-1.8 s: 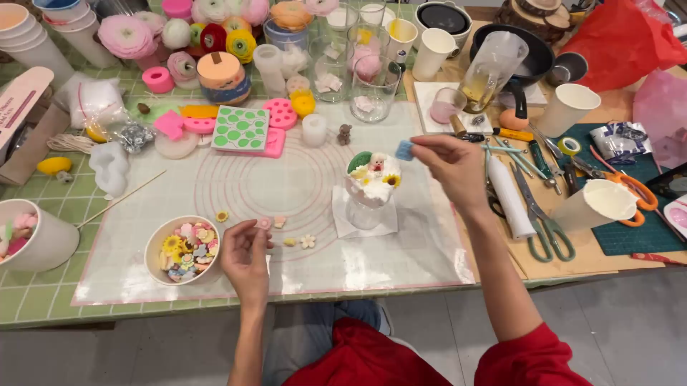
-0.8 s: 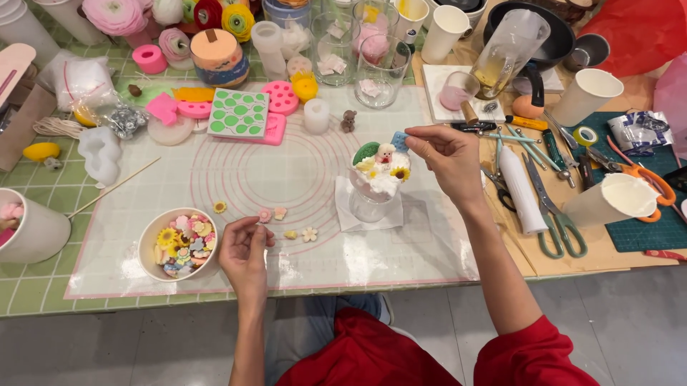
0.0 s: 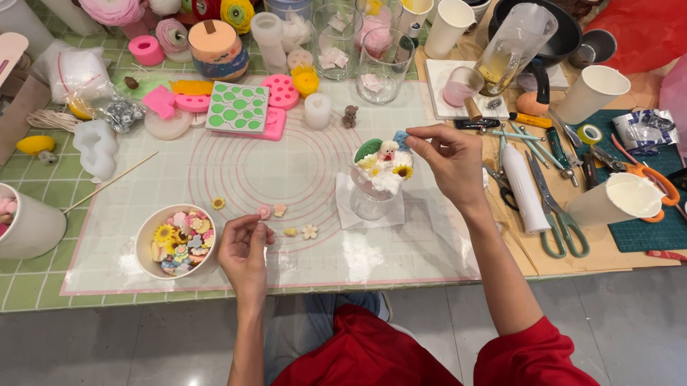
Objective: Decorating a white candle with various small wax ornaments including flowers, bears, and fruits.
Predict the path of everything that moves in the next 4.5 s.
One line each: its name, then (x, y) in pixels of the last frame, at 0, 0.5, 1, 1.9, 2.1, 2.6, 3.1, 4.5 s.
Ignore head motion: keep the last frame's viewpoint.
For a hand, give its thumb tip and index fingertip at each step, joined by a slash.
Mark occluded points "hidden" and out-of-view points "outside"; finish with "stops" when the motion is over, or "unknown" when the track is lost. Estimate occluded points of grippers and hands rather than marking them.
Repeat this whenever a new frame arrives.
right hand: (410, 141)/(409, 131) (408, 142)/(407, 132) (407, 144)/(404, 133) (409, 149)/(406, 126) (406, 152)/(402, 126) (403, 150)/(399, 126) (397, 154)/(392, 131) (433, 129)/(404, 137)

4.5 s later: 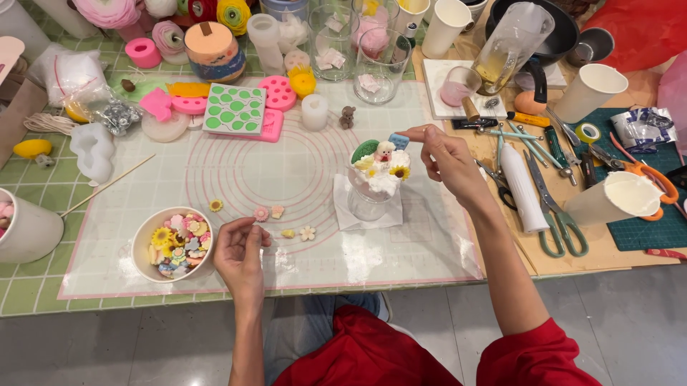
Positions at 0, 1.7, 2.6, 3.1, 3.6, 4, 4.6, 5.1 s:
white cream candle in stemmed glass: (377, 177) (377, 177) (379, 175) (363, 171) stops
blue square wax ornament: (398, 140) (398, 141) (418, 155) stops
left hand: (257, 228)/(254, 220) (257, 229)/(253, 221) (392, 195)/(320, 156) (356, 203)/(361, 127) (353, 204)/(365, 131) stops
right hand: (429, 129)/(401, 138) (430, 119)/(395, 140) (462, 184)/(430, 150) (434, 205)/(417, 167) (427, 202)/(404, 168) (420, 204)/(404, 171) (420, 209)/(404, 176) (416, 207)/(407, 168)

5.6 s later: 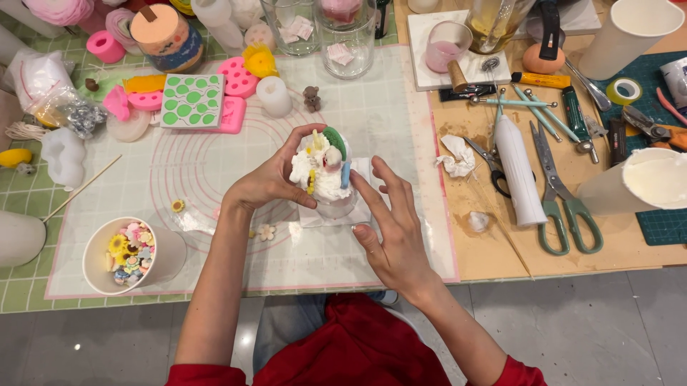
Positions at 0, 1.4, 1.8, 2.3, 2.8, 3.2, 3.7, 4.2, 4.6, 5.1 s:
right hand: (353, 224)/(355, 175) (363, 223)/(359, 180) (372, 220)/(371, 176) (362, 224)/(360, 183) (358, 226)/(360, 184) (357, 224)/(359, 182) (357, 224)/(360, 183) (349, 230)/(358, 184) (353, 218)/(355, 178) (354, 214)/(356, 173)

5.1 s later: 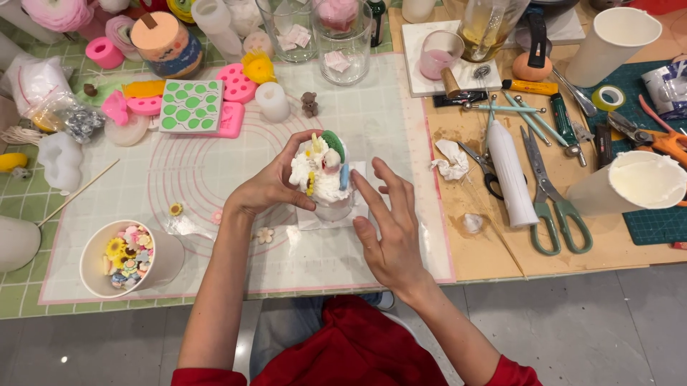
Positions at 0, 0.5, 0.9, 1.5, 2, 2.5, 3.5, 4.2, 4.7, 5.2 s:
small yellow wax sunflower: (115, 249) (115, 249) (115, 249) (115, 249) (115, 249) (115, 249) (115, 249) (115, 249) (116, 258) (94, 256)
left hand: (308, 212)/(321, 134) (310, 213)/(321, 134) (314, 214)/(323, 135) (330, 227)/(308, 144) (335, 229)/(250, 178) (213, 284)/(178, 254) (192, 277)/(186, 262) (42, 298)/(39, 284) (92, 285)/(87, 276) (44, 281)/(51, 276)
right hand: (353, 215)/(354, 176) (359, 208)/(363, 167) (360, 208)/(356, 173) (405, 182)/(370, 163) (419, 194)/(428, 167) (443, 188)/(449, 183) (444, 178)/(456, 180) (459, 163)/(470, 162) (453, 155)/(458, 148) (318, 240)/(340, 189)

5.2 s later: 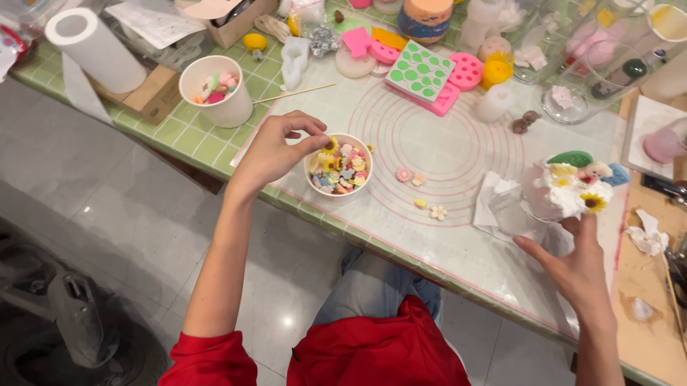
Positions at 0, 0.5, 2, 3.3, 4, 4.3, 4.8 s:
small yellow wax sunflower: (331, 145) (327, 154) (391, 153) (580, 219) (615, 198) (611, 198) (581, 245)
left hand: (326, 142)/(323, 141) (326, 148)/(323, 143) (399, 170)/(392, 154) (579, 216)/(576, 211) (568, 205)/(571, 193) (547, 196)/(548, 191) (390, 153)/(391, 145)
right hand: (519, 240)/(569, 209) (515, 235)/(573, 203) (582, 252)/(608, 233) (592, 251)/(604, 234) (623, 210)/(621, 205) (621, 209)/(623, 204) (583, 256)/(584, 248)

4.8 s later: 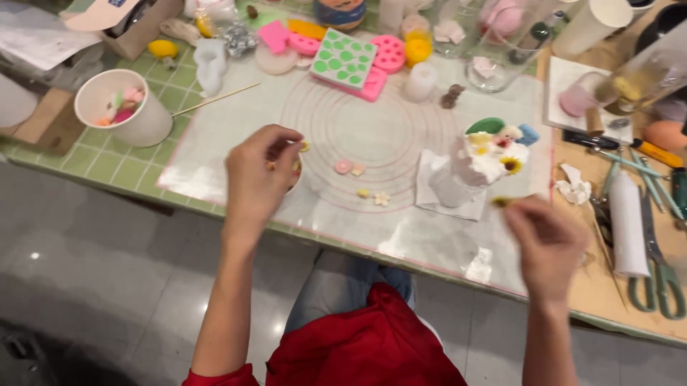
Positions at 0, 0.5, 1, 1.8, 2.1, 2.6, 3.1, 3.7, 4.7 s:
small yellow wax sunflower: (500, 202) (386, 193) (387, 190) stops
small peach wax flower: (357, 169) (353, 167) (444, 190) (521, 148) (520, 148) (520, 149) (520, 150) (547, 163) (389, 210)
left hand: (305, 147)/(304, 138) (351, 169)/(352, 161) (446, 193)/(451, 183) (430, 172)/(435, 162) (418, 167)/(422, 157) (389, 159)/(393, 151) (386, 161)/(390, 153) (362, 174)/(364, 168) (362, 189)/(360, 179)
right hand: (502, 212)/(501, 204) (391, 201)/(394, 196) (442, 205)/(447, 186) (527, 156)/(526, 149) (525, 154)/(523, 147) (525, 156)/(523, 149) (525, 157)/(523, 150) (549, 171)/(547, 163) (394, 220)/(395, 207)

